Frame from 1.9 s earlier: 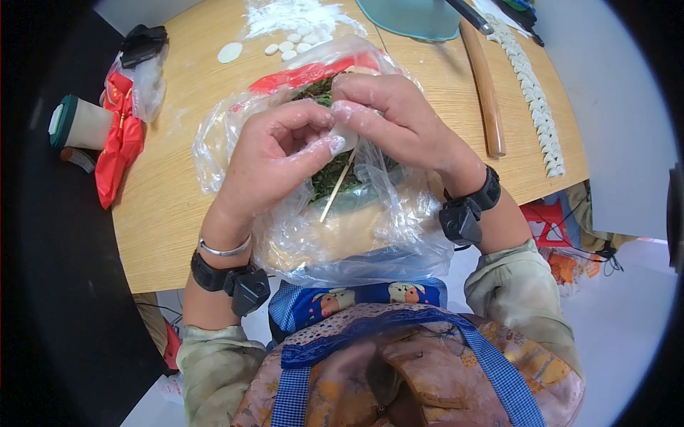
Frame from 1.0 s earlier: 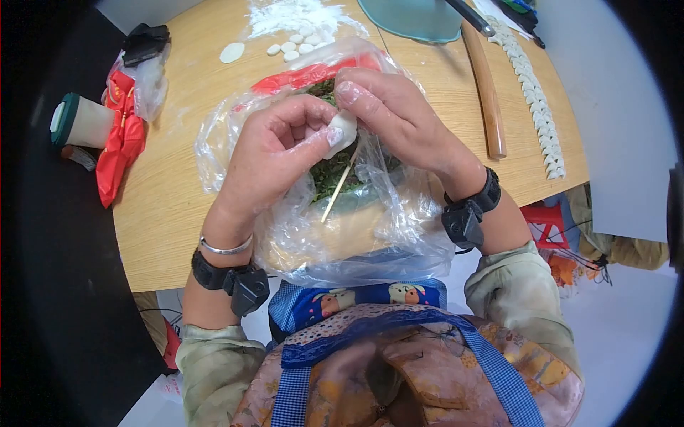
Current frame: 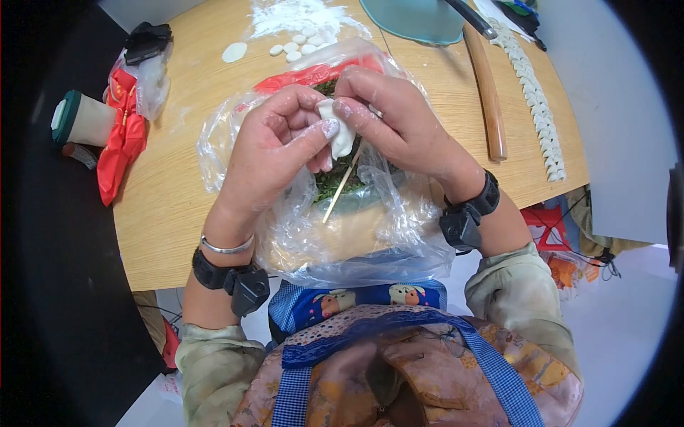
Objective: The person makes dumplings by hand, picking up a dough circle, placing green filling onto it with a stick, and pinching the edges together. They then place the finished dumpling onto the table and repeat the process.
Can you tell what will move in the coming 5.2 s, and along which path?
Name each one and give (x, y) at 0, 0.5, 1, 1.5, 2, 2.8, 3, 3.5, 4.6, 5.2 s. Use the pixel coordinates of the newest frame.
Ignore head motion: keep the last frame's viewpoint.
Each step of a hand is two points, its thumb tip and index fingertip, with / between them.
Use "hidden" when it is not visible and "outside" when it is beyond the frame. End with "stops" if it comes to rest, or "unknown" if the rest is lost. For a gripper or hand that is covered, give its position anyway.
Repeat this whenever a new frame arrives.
white dumpling: (338, 128) (333, 123) (323, 106) (320, 102) (319, 96) (326, 102) (331, 99) (337, 105) (343, 94) (337, 97)
left hand: (330, 124)/(331, 111) (330, 121)/(333, 110) (319, 104)/(334, 101) (328, 119)/(321, 91) (313, 110)/(315, 86) (319, 114)/(315, 77) (322, 118)/(314, 79) (311, 110)/(309, 98) (300, 101)/(312, 110) (322, 116)/(313, 95)
right hand: (339, 107)/(351, 108) (344, 107)/(349, 110) (353, 93)/(354, 105) (345, 97)/(350, 105) (342, 106)/(345, 110) (331, 114)/(326, 91) (333, 114)/(323, 80) (336, 119)/(329, 93) (342, 103)/(339, 79) (338, 110)/(333, 83)

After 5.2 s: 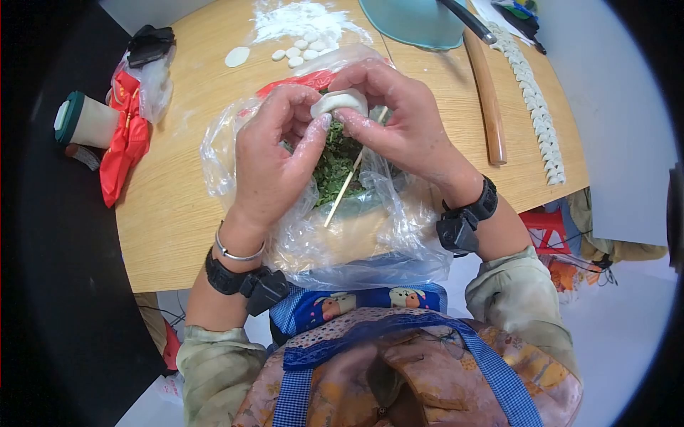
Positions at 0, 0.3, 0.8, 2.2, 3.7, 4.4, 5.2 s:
white dumpling: (340, 104) (359, 90) (545, 57) (524, 48) hidden hidden hidden
round dough wrapper: (237, 57) (237, 57) (237, 57) (237, 57) (237, 57) (237, 57) (237, 30)
clear plastic bag of green filling: (340, 183) (340, 183) (340, 183) (340, 183) (336, 173) stops
right hand: (341, 116)/(336, 90) (366, 104)/(363, 77) (541, 51)/(545, 49) (523, 56)/(522, 47) (375, 86)/(375, 78) (367, 86)/(369, 77) (375, 81)/(380, 76)

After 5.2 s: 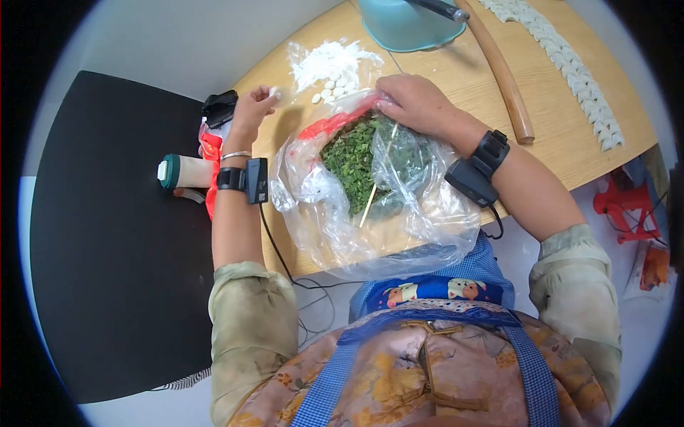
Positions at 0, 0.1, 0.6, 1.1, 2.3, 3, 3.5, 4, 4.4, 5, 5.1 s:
round dough wrapper: (275, 93) (267, 88) (339, 129) (328, 133) (325, 133) (338, 136) (352, 147) (346, 143) (346, 144) (340, 141) (339, 138)
clear plastic bag of green filling: (372, 179) (371, 179) (390, 183) (381, 188) (375, 190) stops
left hand: (280, 93)/(278, 92) (268, 83)/(271, 79) (329, 123)/(341, 117) (319, 127)/(329, 123) (315, 127)/(328, 121) (325, 132)/(342, 121) (346, 141)/(361, 132) (345, 140)/(357, 129) (341, 134)/(356, 127) (341, 135)/(352, 128) (337, 134)/(347, 126)
right hand: (377, 103)/(385, 95) (379, 102)/(386, 93) (386, 85)/(380, 75) (383, 151)/(395, 142) (377, 137)/(370, 127) (363, 128)/(356, 120) (361, 144)/(353, 134) (359, 144)/(355, 134) (360, 141)/(357, 133) (358, 143)/(352, 131) (360, 138)/(352, 125)

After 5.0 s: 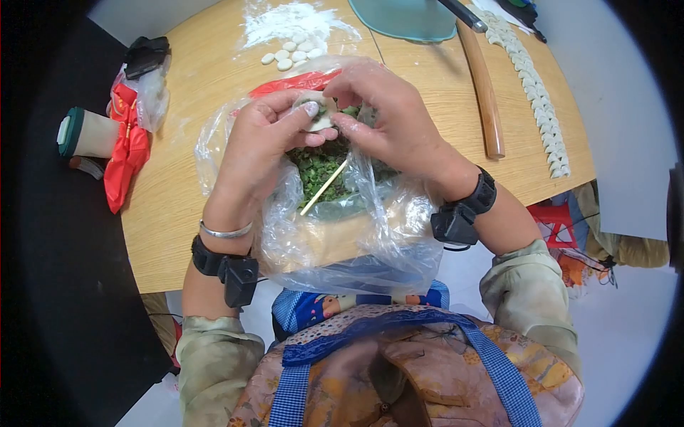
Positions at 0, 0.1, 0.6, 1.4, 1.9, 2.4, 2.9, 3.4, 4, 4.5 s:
left hand: (314, 105)/(325, 100) (308, 101)/(318, 96) (311, 105)/(322, 100) (314, 102)/(336, 104) (326, 110)/(337, 98) (314, 101)/(321, 90) (318, 107)/(326, 96) stops
right hand: (339, 120)/(337, 102) (343, 114)/(340, 95) (332, 125)/(334, 112) (336, 118)/(341, 105) (344, 111)/(352, 99) (343, 124)/(358, 101) (340, 134)/(355, 117) (337, 141)/(344, 106) (341, 133)/(357, 115) (340, 125)/(347, 112)

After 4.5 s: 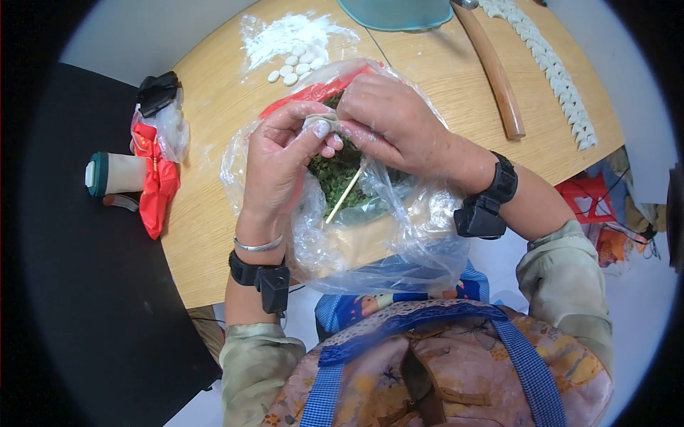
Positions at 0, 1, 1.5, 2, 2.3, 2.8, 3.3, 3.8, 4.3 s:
round dough wrapper: (322, 123) (328, 129) (329, 127) (329, 127) (332, 124) (330, 125) (338, 128) stops
left hand: (322, 125)/(329, 111) (327, 131)/(329, 117) (329, 132)/(329, 111) (334, 137)/(335, 114) (331, 135)/(333, 112) (334, 139)/(336, 116) (336, 144)/(341, 118) (339, 145)/(342, 124) (341, 145)/(342, 123)
right hand: (344, 135)/(348, 121) (347, 145)/(353, 129) (348, 139)/(353, 125) (345, 135)/(347, 125) (347, 142)/(363, 125) (346, 138)/(350, 127) (345, 144)/(352, 127) (346, 151)/(343, 130) (343, 147)/(356, 135)

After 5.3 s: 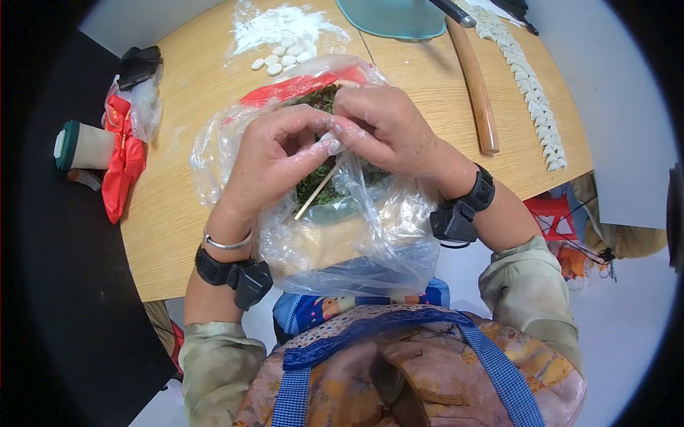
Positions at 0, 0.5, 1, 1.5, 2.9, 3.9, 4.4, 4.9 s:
round dough wrapper: (330, 140) (337, 136) (330, 132) (329, 132) (315, 112) (310, 107) (313, 109) (322, 107)
left hand: (322, 148)/(330, 132) (330, 142)/(334, 125) (324, 135)/(328, 119) (321, 128)/(324, 121) (313, 115)/(323, 108) (309, 122)/(308, 99) stops
right hand: (333, 133)/(348, 126) (341, 115)/(350, 122) (338, 114)/(348, 117) (338, 120)/(346, 119) (340, 113)/(344, 120) (332, 123)/(334, 116) (326, 127)/(322, 90) (330, 121)/(329, 98)

